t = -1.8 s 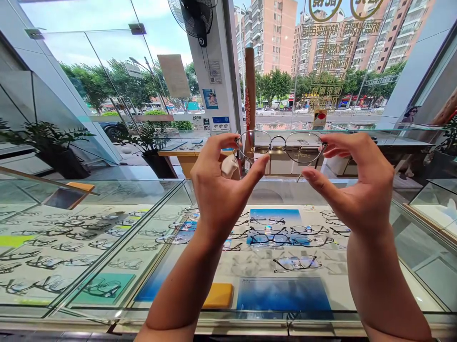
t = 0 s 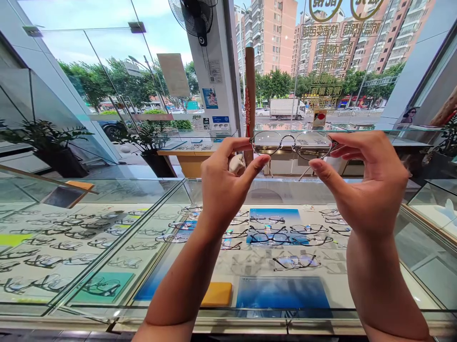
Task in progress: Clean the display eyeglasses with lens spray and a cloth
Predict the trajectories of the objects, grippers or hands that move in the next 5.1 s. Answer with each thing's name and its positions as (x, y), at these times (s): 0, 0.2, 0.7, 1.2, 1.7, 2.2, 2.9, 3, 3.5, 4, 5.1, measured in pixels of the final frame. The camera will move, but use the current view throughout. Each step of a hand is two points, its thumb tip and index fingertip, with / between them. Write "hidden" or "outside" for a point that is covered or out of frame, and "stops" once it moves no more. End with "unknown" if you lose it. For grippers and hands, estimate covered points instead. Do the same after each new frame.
left hand: (274, 159)/(255, 145) (274, 159)/(256, 143) (272, 158)/(251, 140) (275, 163)/(252, 141) (274, 159)/(252, 140) (274, 159)/(254, 140) (276, 159)/(259, 141) (275, 158)/(258, 139) (267, 159)/(242, 134) (268, 158)/(247, 131) (264, 148)/(243, 132)
right hand: (313, 161)/(325, 141) (312, 162)/(325, 142) (308, 160)/(319, 140) (303, 160)/(316, 139) (304, 159)/(319, 140) (305, 158)/(318, 138) (300, 166)/(323, 135) (301, 164)/(322, 132) (324, 147)/(312, 133) (325, 145)/(313, 137) (332, 144)/(320, 139)

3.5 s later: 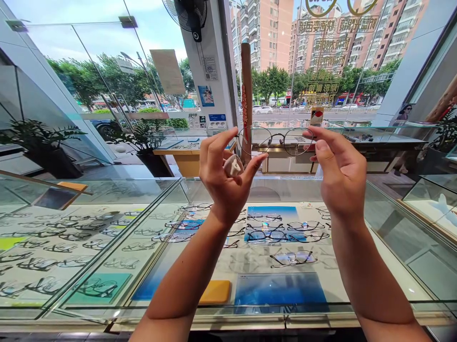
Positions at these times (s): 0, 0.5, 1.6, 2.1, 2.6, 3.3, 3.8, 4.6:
round thin metal-frame eyeglasses: (278, 142) (278, 142) (274, 142) (289, 154) (324, 134) (312, 223) (312, 223) hidden
black-frame eyeglasses: (267, 235) (267, 235) (267, 235) (267, 235) (267, 235) (267, 235) (267, 235) (274, 228)
beige cleaning cloth: (233, 166) (233, 165) (238, 167) (256, 197) (240, 165) (237, 184) (255, 209) hidden
left hand: (262, 157)/(235, 132) (263, 156)/(241, 128) (257, 146)/(236, 130) (274, 157)/(273, 162) (266, 160)/(258, 162) (247, 197)/(244, 197) (257, 220)/(251, 225) (269, 239)/(268, 236)
right hand: (318, 144)/(306, 130) (319, 142)/(308, 134) (326, 141)/(314, 136) (285, 166)/(283, 159) (314, 160)/(311, 156) (302, 213)/(305, 218) (304, 214)/(308, 220) (284, 208)/(288, 212)

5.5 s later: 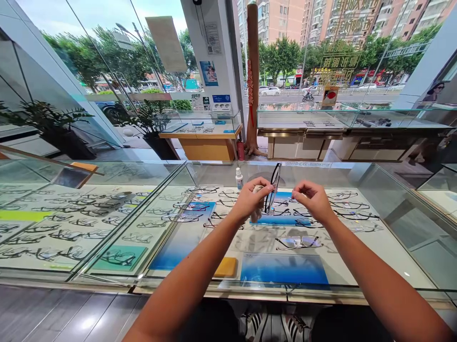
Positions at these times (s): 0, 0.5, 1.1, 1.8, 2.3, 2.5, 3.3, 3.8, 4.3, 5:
black-frame eyeglasses: (273, 188) (280, 191) (281, 191) (279, 188) (285, 194) (283, 192) (273, 186) (284, 188) (298, 181) (294, 183)
beige cleaning cloth: hidden (261, 208) (261, 208) (262, 194) (266, 199) (263, 197) (257, 192) (265, 196) (266, 210) (267, 228)
right hand: (292, 193)/(295, 196) (284, 197)/(286, 199) (282, 200)/(284, 201) (302, 180)/(314, 173) (287, 192)/(302, 175) (291, 191)/(303, 175) (288, 197)/(288, 181) (278, 201)/(276, 192) (290, 190)/(287, 181) (290, 191)/(288, 185)

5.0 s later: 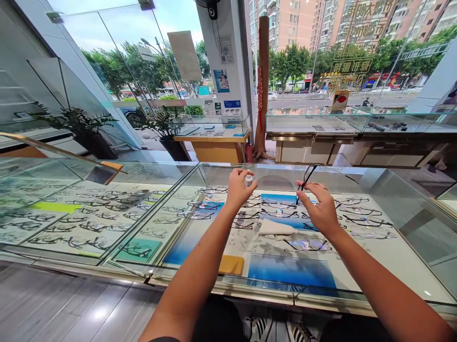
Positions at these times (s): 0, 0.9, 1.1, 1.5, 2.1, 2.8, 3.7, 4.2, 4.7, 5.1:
black-frame eyeglasses: (303, 184) (304, 184) (304, 184) (294, 194) (287, 201) (298, 189) (297, 188) (298, 188) (303, 183) (306, 182)
beige cleaning cloth: (275, 228) (275, 228) (275, 228) (275, 228) (275, 228) (275, 228) (275, 228) (275, 228) (277, 230) (278, 207)
small white spray bottle: (248, 181) (253, 170) (268, 178) (272, 189) (275, 192) (284, 198) (242, 179) (244, 181) stops
left hand: (254, 182)/(254, 176) (258, 173)/(249, 154) (272, 180)/(267, 164) (271, 177)/(277, 190) (279, 187)/(276, 193) (292, 200)/(286, 201) (244, 183)/(243, 177) (245, 184)/(242, 177) (282, 232)/(280, 227) (276, 200)/(275, 200)
right hand: (299, 193)/(297, 188) (301, 190)/(297, 188) (302, 189)/(297, 189) (294, 197)/(286, 199) (287, 206)/(279, 208) (298, 193)/(287, 192) (299, 190)/(293, 196) (299, 191)/(294, 198) (305, 186)/(297, 188) (308, 184)/(300, 188)

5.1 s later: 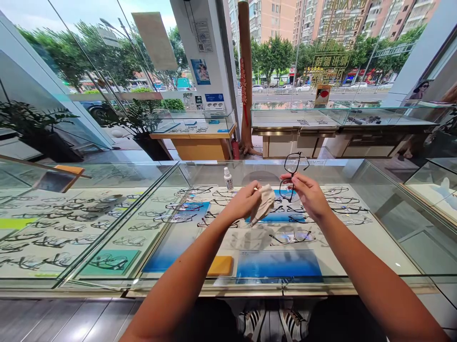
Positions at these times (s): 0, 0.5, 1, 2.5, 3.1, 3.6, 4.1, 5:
black-frame eyeglasses: (289, 177) (285, 181) (280, 185) (281, 189) (277, 198) (277, 203) (278, 206) (282, 190)
beige cleaning cloth: (262, 203) (270, 203) (270, 209) (262, 193) (260, 194) (263, 198) (264, 198) (246, 185)
left hand: (261, 196)/(260, 196) (270, 183)/(278, 184) (277, 192)/(280, 204) (260, 174)/(270, 184) (269, 187)/(267, 188) (271, 185)/(268, 194) (276, 191)/(268, 195) (249, 171)/(252, 173)
right hand: (291, 178)/(284, 183) (285, 182)/(276, 184) (281, 187)/(271, 188) (285, 187)/(274, 193) (276, 195)/(271, 207) (274, 202)/(271, 214) (275, 205)/(270, 218) (286, 190)/(276, 198)

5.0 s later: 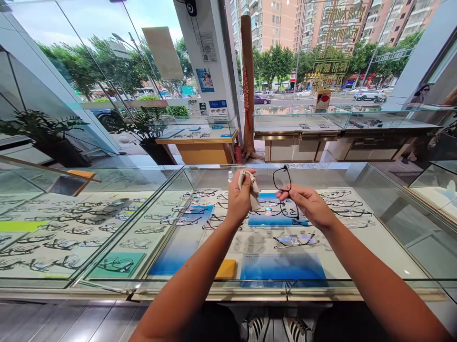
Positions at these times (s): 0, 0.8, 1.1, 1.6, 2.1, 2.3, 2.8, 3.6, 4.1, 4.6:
black-frame eyeglasses: (286, 193) (293, 199) (292, 202) (291, 202) (277, 131) (277, 119) (270, 120) (277, 126) (272, 121) (278, 125)
beige cleaning cloth: (251, 187) (259, 194) (261, 199) (262, 198) (237, 143) (227, 138) (221, 143) (228, 144) (225, 145) (232, 148)
left hand: (254, 174)/(255, 176) (278, 199)/(269, 173) (284, 209)/(275, 178) (283, 205)/(276, 180) (267, 150)/(242, 113) (264, 134)/(232, 98) (263, 136)/(232, 109) (269, 141)/(241, 118) (266, 138)/(232, 109) (270, 140)/(239, 113)
right hand: (289, 193)/(279, 200) (295, 193)/(291, 209) (293, 200)/(289, 215) (292, 197)/(290, 207) (346, 123)/(333, 148) (325, 128)/(323, 115) (301, 146)/(320, 113) (316, 133)/(314, 126) (325, 125)/(314, 125) (328, 124)/(322, 120)

